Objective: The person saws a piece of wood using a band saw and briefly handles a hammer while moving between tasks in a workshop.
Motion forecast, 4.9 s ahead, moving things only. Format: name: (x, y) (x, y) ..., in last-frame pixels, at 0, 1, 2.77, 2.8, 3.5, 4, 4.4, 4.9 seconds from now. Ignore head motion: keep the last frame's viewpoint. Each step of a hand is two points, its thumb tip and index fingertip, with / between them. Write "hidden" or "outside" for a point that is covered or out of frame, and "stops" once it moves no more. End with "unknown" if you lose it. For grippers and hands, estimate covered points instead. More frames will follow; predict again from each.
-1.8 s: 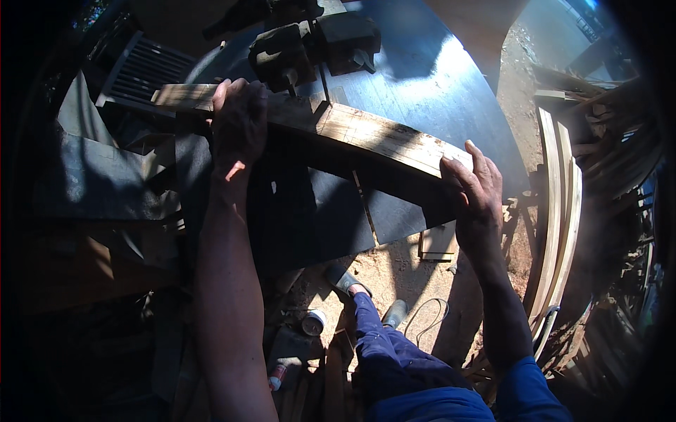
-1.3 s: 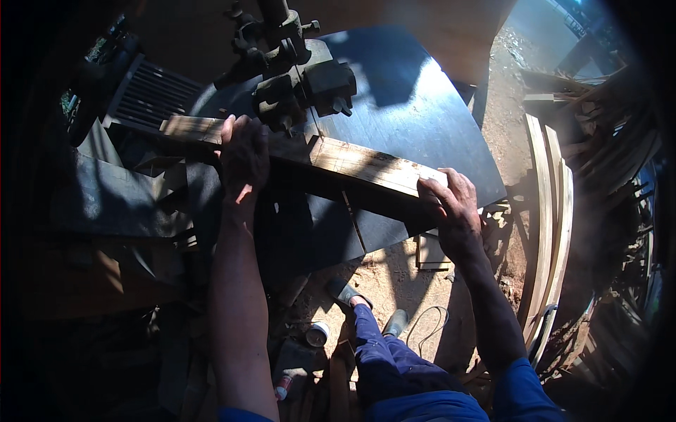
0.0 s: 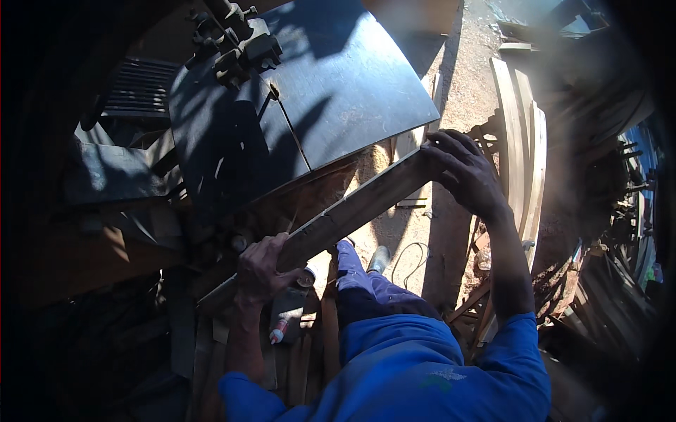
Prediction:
curved wooden piece with tenon ends: (333, 224) (360, 157) (337, 98) (336, 94) (321, 61) (319, 58) stops
left hand: (305, 267)/(286, 236) (416, 255)/(401, 236) (305, 175)/(291, 168) (305, 172)/(291, 165) (282, 130)/(271, 122) (285, 121)/(272, 114) stops
right hand: (437, 175)/(425, 146) (395, 272)/(417, 248) (345, 87)/(339, 71) (340, 85)/(334, 70) (324, 47)/(323, 39) (325, 42)/(322, 36) (323, 42)/(316, 36) (321, 38)/(316, 34)

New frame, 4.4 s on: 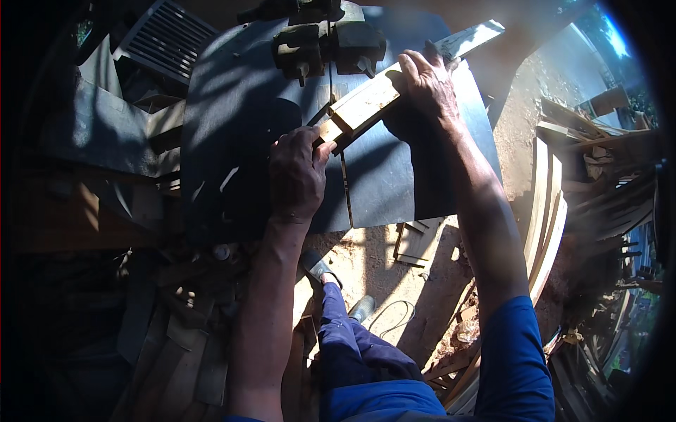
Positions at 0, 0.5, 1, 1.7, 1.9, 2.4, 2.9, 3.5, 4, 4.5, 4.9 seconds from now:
curved wooden piece with tenon ends: (394, 84) (393, 84) (389, 83) (389, 82) (389, 81) (387, 81) (387, 82) (377, 88) (352, 107) (375, 84) (377, 82)
right hand: (402, 67)/(395, 57) (401, 61)/(395, 54) (401, 67)/(398, 50) (395, 60)/(393, 51) (395, 61)/(395, 53) (400, 64)/(397, 51) (400, 65)/(398, 50) (380, 77)/(389, 70) (387, 73)/(395, 67) (385, 74)/(394, 68) (382, 75)/(391, 70)

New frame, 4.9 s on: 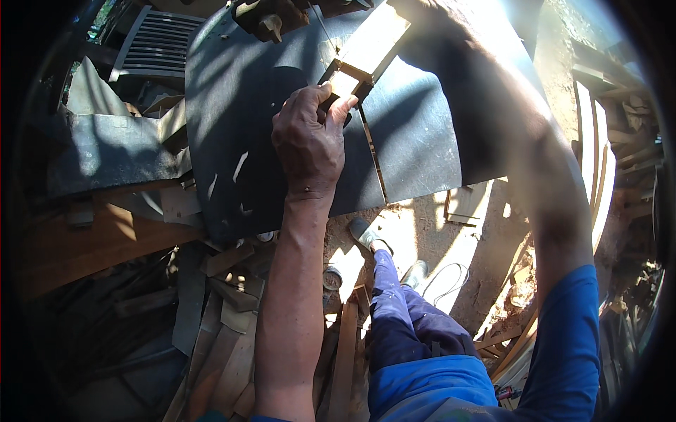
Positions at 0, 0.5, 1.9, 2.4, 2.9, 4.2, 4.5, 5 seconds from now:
curved wooden piece with tenon ends: (389, 25) (384, 30) (362, 60) (398, 33) (481, 148) (283, 149) (263, 131) (250, 89)
right hand: (392, 17)/(402, 9) (388, 18)/(400, 12) (383, 8)/(400, 4) (423, 19)/(423, 5) (492, 122)/(490, 93) (447, 216)/(465, 199) (399, 203)/(407, 181) (356, 164)/(363, 135)

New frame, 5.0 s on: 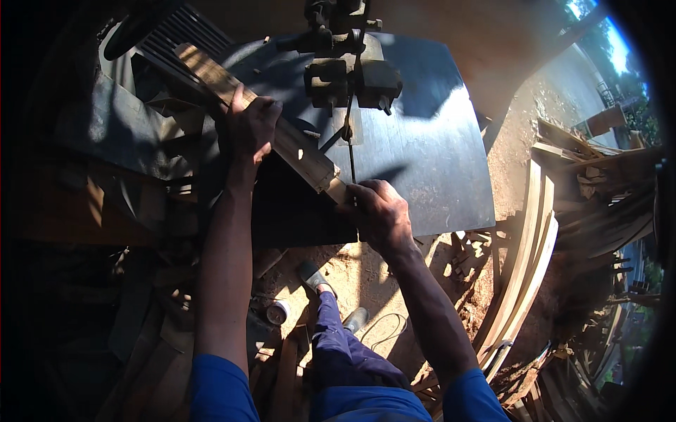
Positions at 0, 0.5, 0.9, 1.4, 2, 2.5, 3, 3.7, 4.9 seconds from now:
curved wooden piece with tenon ends: (270, 127) (285, 103) (292, 97) (298, 95) (296, 95) (295, 95) (293, 100) stops
left hand: (279, 105)/(270, 100) (309, 97)/(302, 95) (305, 90)/(300, 83) (308, 84)/(305, 77) (311, 84)/(308, 76) (305, 79)/(301, 70) (306, 88)/(302, 79) (301, 89)/(294, 80) (297, 80)/(290, 75)
right hand: (340, 209)/(350, 189) (345, 178)/(360, 167) (346, 168)/(362, 158) (350, 164)/(365, 152) (351, 163)/(365, 152) (351, 161)/(365, 150) (352, 163)/(366, 151) (350, 162)/(365, 149) (356, 157)/(366, 155)

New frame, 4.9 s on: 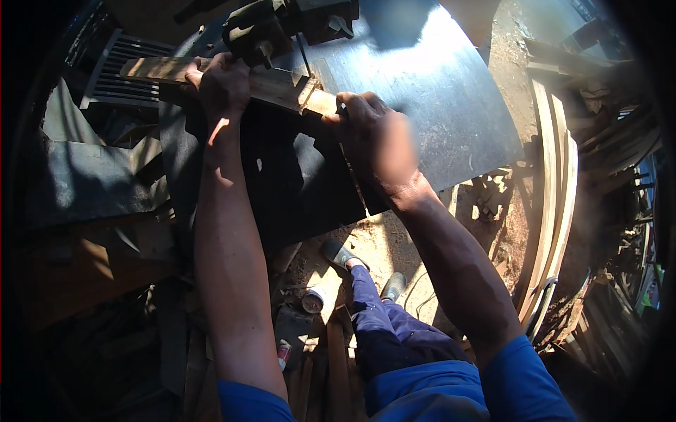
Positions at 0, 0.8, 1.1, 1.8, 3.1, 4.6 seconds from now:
curved wooden piece with tenon ends: (241, 80) (238, 80) (240, 79) (238, 81) (219, 181) (143, 229)
left hand: (242, 57)/(234, 54) (245, 55)/(235, 55) (243, 56)/(235, 56) (238, 59)/(229, 57) (241, 171)/(234, 161) (161, 216)/(113, 178)
right hand: (332, 115)/(345, 108) (333, 114)/(345, 99) (331, 112)/(346, 104) (331, 111)/(342, 95) (377, 287)/(380, 269) (543, 250)/(541, 249)

